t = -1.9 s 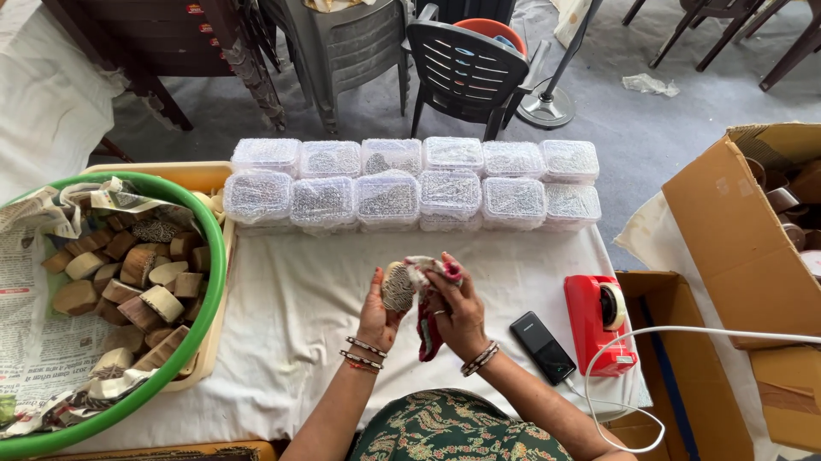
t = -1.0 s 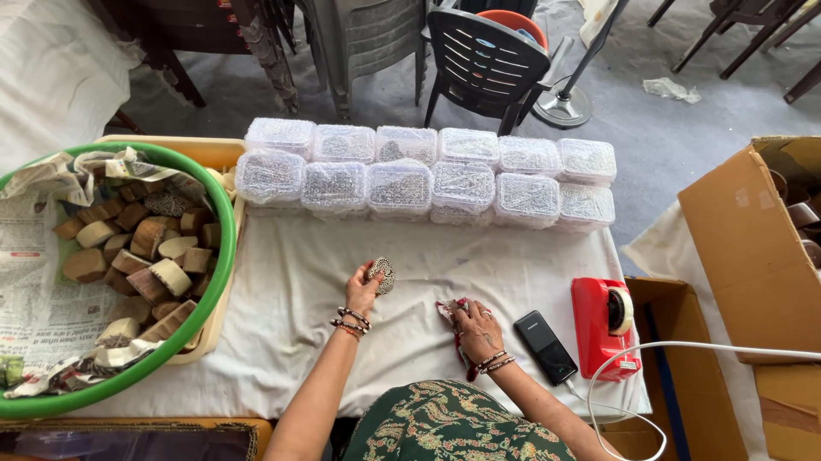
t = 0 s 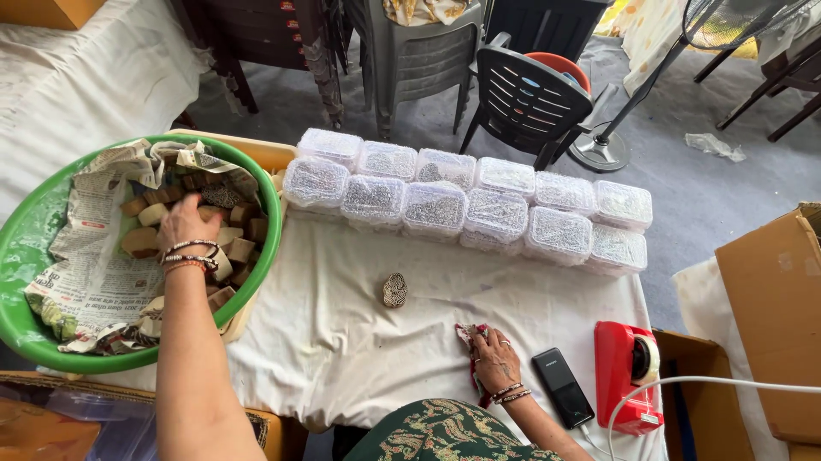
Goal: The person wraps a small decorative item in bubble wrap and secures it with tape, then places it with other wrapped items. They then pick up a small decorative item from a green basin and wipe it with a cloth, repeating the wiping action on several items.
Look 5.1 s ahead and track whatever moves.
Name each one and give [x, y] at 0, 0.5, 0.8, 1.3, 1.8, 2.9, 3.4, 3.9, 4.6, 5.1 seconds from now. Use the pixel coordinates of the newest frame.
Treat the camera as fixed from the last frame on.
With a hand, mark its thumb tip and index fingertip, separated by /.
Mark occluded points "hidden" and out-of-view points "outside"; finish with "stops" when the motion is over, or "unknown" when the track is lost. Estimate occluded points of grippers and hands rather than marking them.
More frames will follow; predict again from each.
paisley carved wooden printing block: [205, 204] [212, 190] [303, 218] [411, 301] [447, 325] hidden hidden [438, 320] [450, 329] [423, 289]
red and white cloth: [473, 350] [473, 345] [474, 347] [468, 326] [456, 332] [445, 300] [448, 315] [452, 311] [467, 335] [444, 334]
left hand: [221, 215]/[197, 196] [204, 190]/[185, 173] [293, 226]/[283, 201] [404, 292]/[409, 288] [439, 306]/[457, 302] [437, 297]/[455, 294] [442, 303]/[455, 295] [439, 304]/[453, 296] [442, 310]/[456, 305] [410, 274]/[424, 267]
right hand: [475, 347]/[475, 332] [476, 347]/[475, 330] [478, 346]/[477, 331] [477, 309]/[477, 299] [460, 305]/[462, 289] [447, 315]/[447, 287] [458, 309]/[451, 288] [466, 294]/[465, 279] [463, 300]/[458, 284] [446, 329]/[435, 303]

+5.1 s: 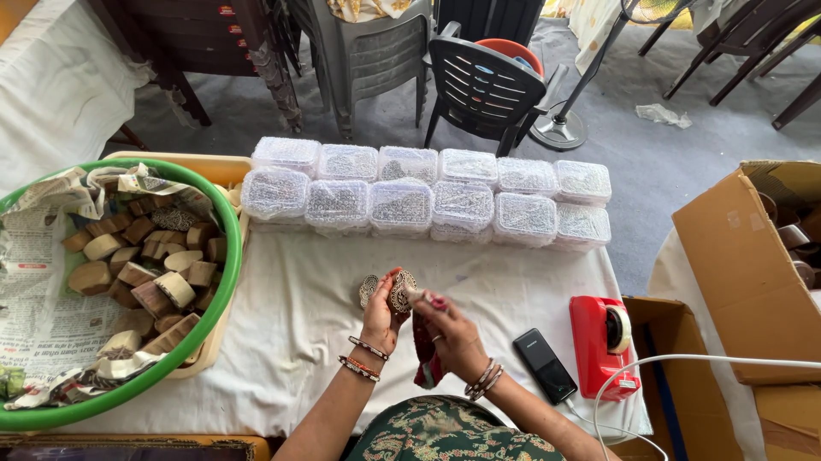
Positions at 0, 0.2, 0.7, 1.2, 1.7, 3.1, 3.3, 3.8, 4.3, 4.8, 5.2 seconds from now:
paisley carved wooden printing block: [402, 292] [399, 291] [393, 288] [386, 286] hidden [397, 298] [402, 302] [397, 305] [392, 312] [395, 303] [410, 310]
red and white cloth: [427, 336] [424, 324] [436, 322] [418, 339] [420, 321] [459, 304] [440, 292] [437, 320] [413, 316] [431, 320] [409, 309]
left hand: [387, 280]/[400, 270] [403, 285]/[416, 277] [423, 308]/[438, 299] [370, 271]/[385, 259] [411, 298]/[431, 298] [379, 276]/[402, 280] [385, 283]/[412, 280] [375, 276]/[409, 290] [383, 277]/[412, 290] [378, 279]/[406, 289] [410, 304]/[429, 302]
right hand: [429, 330]/[415, 306] [441, 310]/[435, 288] [435, 291]/[429, 284] [430, 344]/[416, 309] [425, 314]/[421, 294] [472, 298]/[466, 284] [455, 288]/[457, 269] [444, 315]/[440, 296] [416, 333]/[406, 305] [446, 323]/[438, 301] [408, 319]/[407, 302]

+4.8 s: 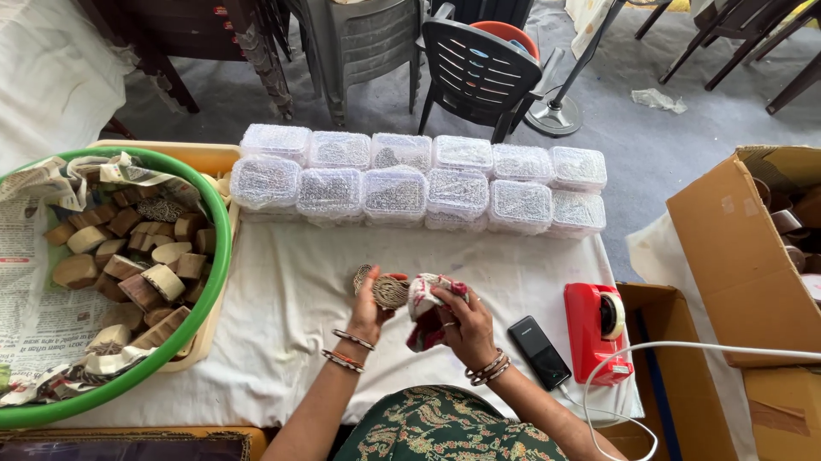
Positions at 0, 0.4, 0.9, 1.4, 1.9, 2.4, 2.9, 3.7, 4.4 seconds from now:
paisley carved wooden printing block: [390, 291] [406, 298] [427, 307] [421, 301] [422, 308] [424, 316] [421, 305] [416, 289] hidden
red and white cloth: [427, 307] [404, 297] [439, 293] [451, 287] [425, 305] [441, 297] [428, 284] [423, 284] [394, 276]
left hand: [373, 267]/[401, 277] [405, 291]/[425, 290] [419, 293]/[433, 287] [411, 284]/[423, 278] [416, 304]/[429, 310] [420, 298]/[435, 295] [417, 286]/[429, 279] [413, 275]/[424, 275] [397, 263]/[413, 262]
right hand: [442, 310]/[434, 288] [404, 306]/[403, 289] [444, 275]/[436, 263] [469, 271]/[463, 261] [420, 329]/[419, 313] [442, 287]/[440, 270] [429, 286]/[426, 273] [425, 259]/[420, 252] [393, 285]/[388, 260]

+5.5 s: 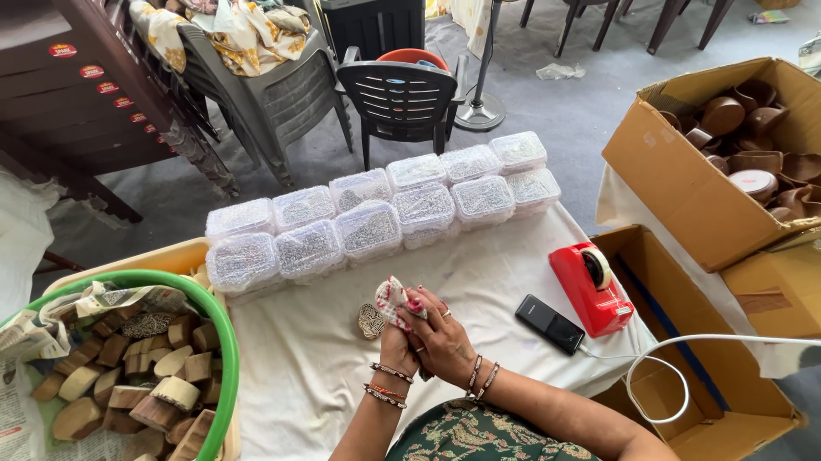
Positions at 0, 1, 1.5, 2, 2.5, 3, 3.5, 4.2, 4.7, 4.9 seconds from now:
paisley carved wooden printing block: hidden hidden [413, 306] [423, 321] [418, 309] hidden hidden hidden hidden hidden
red and white cloth: [399, 305] [397, 302] [438, 289] [422, 298] [450, 289] [412, 303] [412, 305] [439, 304] [415, 310] [415, 310]
right hand: [409, 328]/[402, 304] [408, 306]/[406, 292] [443, 265]/[425, 264] [422, 289]/[420, 286] [465, 256]/[449, 258] [415, 323]/[408, 301] [420, 312]/[418, 296] [443, 274]/[433, 275] [423, 323]/[417, 302] [418, 323]/[411, 305]

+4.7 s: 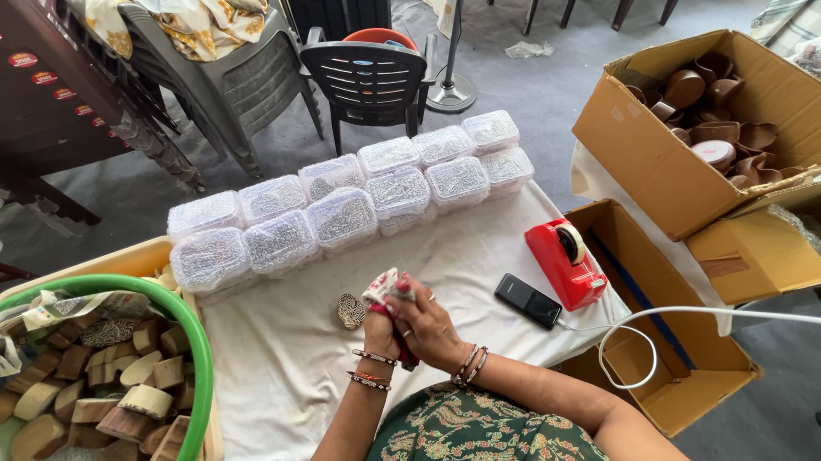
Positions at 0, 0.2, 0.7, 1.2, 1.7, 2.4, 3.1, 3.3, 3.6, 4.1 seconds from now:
paisley carved wooden printing block: hidden hidden [394, 307] hidden hidden hidden [398, 323] [391, 308] [397, 314] [406, 323]
red and white cloth: [391, 301] [390, 301] [420, 285] [396, 295] [399, 303] [404, 284] [407, 280] [422, 263] [388, 302] [401, 290]
left hand: [387, 283]/[403, 277] [385, 285]/[401, 278] [383, 283]/[389, 278] [389, 285]/[400, 274] [389, 290]/[402, 281] [385, 289]/[401, 279] [386, 296]/[404, 296] [377, 294]/[392, 288] [376, 287]/[394, 277] [390, 297]/[408, 300]
right hand: [399, 313]/[393, 292] [395, 314]/[386, 297] [425, 253]/[417, 255] [400, 273]/[396, 265] [401, 292]/[395, 281] [414, 274]/[411, 262] [416, 282]/[412, 271] [426, 261]/[422, 256] [395, 316]/[394, 302] [406, 285]/[403, 283]

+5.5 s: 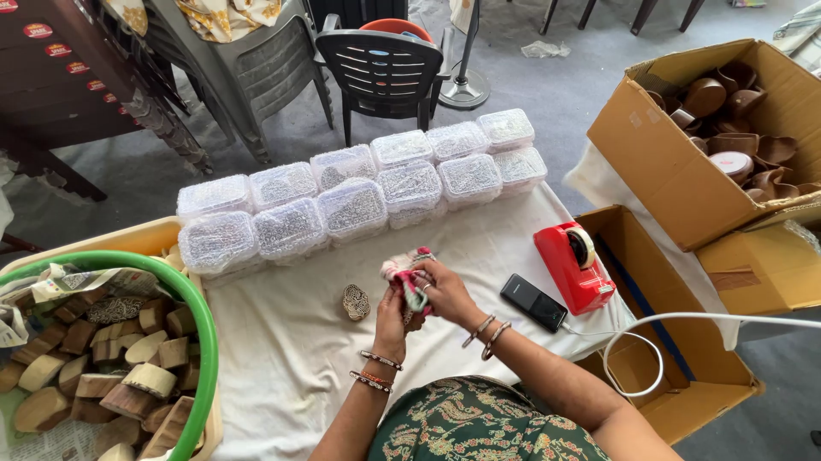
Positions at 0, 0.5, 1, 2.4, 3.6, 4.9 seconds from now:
paisley carved wooden printing block: [410, 315] [397, 300] [407, 306] hidden [403, 317] [389, 298]
red and white cloth: [407, 279] [417, 277] [422, 284] [399, 290] [407, 284] [427, 273]
left hand: [399, 288]/[412, 283] [387, 284]/[399, 280] [392, 286]/[410, 284] [386, 276]/[399, 264] [390, 288]/[403, 283] [383, 280]/[381, 278]
right hand: [414, 278]/[413, 273] [424, 287]/[423, 273] [423, 277]/[421, 272] [408, 305]/[402, 289] [413, 279]/[411, 272] [428, 263]/[424, 259]

